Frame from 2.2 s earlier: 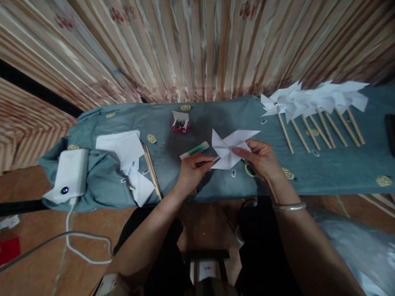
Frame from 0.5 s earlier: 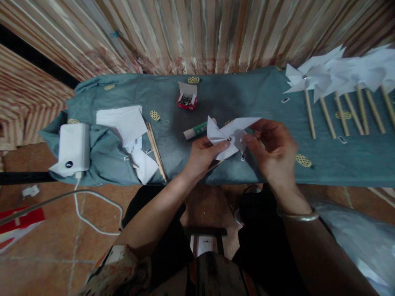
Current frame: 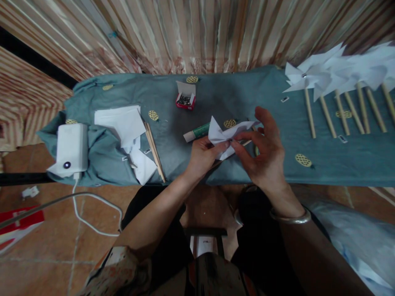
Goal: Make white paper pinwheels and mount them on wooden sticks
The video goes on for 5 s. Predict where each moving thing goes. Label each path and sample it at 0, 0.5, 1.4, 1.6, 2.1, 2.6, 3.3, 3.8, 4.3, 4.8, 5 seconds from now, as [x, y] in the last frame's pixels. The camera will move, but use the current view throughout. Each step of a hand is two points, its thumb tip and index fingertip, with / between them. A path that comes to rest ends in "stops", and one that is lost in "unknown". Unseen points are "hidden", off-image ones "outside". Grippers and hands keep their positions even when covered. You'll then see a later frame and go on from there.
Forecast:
white paper pinwheel: [230, 140] [229, 140] [219, 132] [219, 133] [224, 135] [224, 136] [225, 140] [226, 139] [227, 141] [230, 150] [230, 149]
left hand: [233, 142]/[229, 140] [231, 143]/[231, 139] [221, 136]/[218, 133] [223, 138]/[222, 135] [227, 139]/[226, 135] [226, 139]/[224, 138] [228, 141]/[226, 140] [227, 140]/[225, 139] [229, 143]/[226, 142] [232, 151]/[228, 151] [231, 152]/[228, 152]
right hand: [235, 144]/[234, 143] [233, 143]/[235, 145] [240, 136]/[241, 137] [244, 130]/[241, 125] [244, 131]/[243, 131] [248, 128]/[247, 132] [248, 130]/[251, 149] [242, 139]/[239, 141] [237, 147]/[238, 146] [234, 162]/[236, 155] [236, 157]/[242, 157]

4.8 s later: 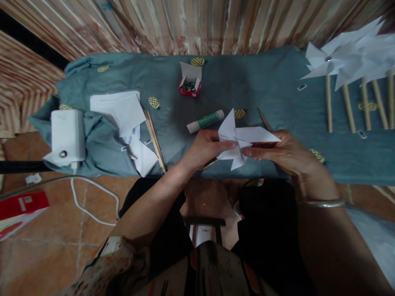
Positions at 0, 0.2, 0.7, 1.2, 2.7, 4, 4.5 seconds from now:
white paper pinwheel: [238, 142] [238, 142] [238, 143] [239, 147] [236, 141] [240, 151] [241, 150]
left hand: [239, 144]/[235, 144] [238, 144]/[235, 145] [240, 147]/[235, 147] [239, 150]/[236, 151] [235, 143]/[232, 145] [238, 154]/[238, 155] [242, 154]/[235, 155]
right hand: [241, 156]/[244, 148] [243, 151]/[250, 151] [242, 151]/[251, 157] [242, 156]/[256, 160] [249, 152]/[246, 144] [243, 155]/[247, 158] [244, 154]/[249, 161]

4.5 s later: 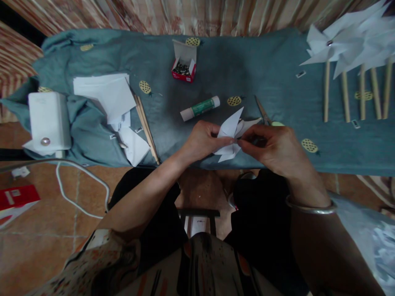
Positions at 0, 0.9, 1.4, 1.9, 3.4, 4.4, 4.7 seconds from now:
white paper pinwheel: [236, 138] [228, 117] [231, 119] [225, 112] [221, 109] [202, 99] [202, 100]
left hand: [236, 143]/[230, 144] [230, 118]/[226, 120] [233, 120]/[228, 121] [229, 114]/[226, 113] [222, 110]/[219, 112] [204, 99]/[202, 101] [205, 100]/[203, 103]
right hand: [238, 142]/[243, 149] [256, 115]/[255, 115] [234, 121]/[237, 124] [238, 119]/[236, 115] [260, 105]/[256, 110] [237, 121]/[231, 124] [221, 131]/[217, 134]

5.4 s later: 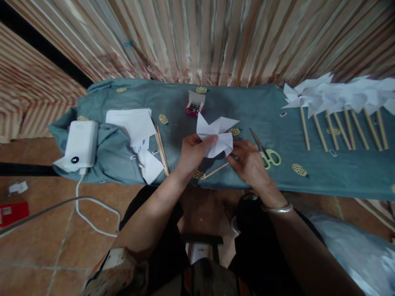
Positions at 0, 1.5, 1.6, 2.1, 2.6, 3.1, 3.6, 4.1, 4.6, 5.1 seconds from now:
white paper pinwheel: [217, 136] [209, 130] [205, 129] [206, 132] [216, 140] [234, 151] stops
left hand: [219, 137]/[218, 138] [213, 131]/[208, 131] [209, 131]/[205, 129] [210, 133]/[205, 133] [220, 142]/[215, 142] [242, 155]/[235, 152] stops
right hand: [227, 154]/[223, 155] [219, 158]/[216, 160] [220, 157]/[217, 160] [222, 158]/[220, 158] [240, 158]/[236, 158] [240, 157]/[239, 155] stops

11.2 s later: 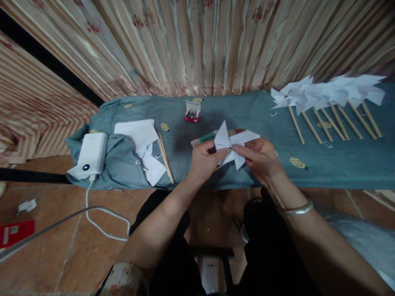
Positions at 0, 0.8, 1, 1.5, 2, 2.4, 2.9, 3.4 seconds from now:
white paper pinwheel: [231, 146] [277, 138] [275, 145] [255, 165] [265, 163] [270, 161] stops
wooden stick: hidden [239, 153] [243, 150] [251, 150] [259, 153] [263, 152] stops
metal thumbtack: [231, 146] [278, 138] [275, 145] hidden hidden hidden hidden hidden
left hand: [235, 151]/[229, 144] [236, 161]/[237, 157] [233, 157]/[237, 156] [247, 159]/[244, 161] [248, 165]/[237, 176] [252, 166]/[243, 174] [250, 169]/[243, 171] [250, 169]/[243, 173]
right hand: [231, 147]/[235, 135] [275, 140]/[289, 150] [274, 147]/[285, 148] [262, 169]/[271, 142] [275, 165]/[285, 138] [281, 165]/[288, 140] [277, 163]/[283, 142] [279, 162]/[283, 140]

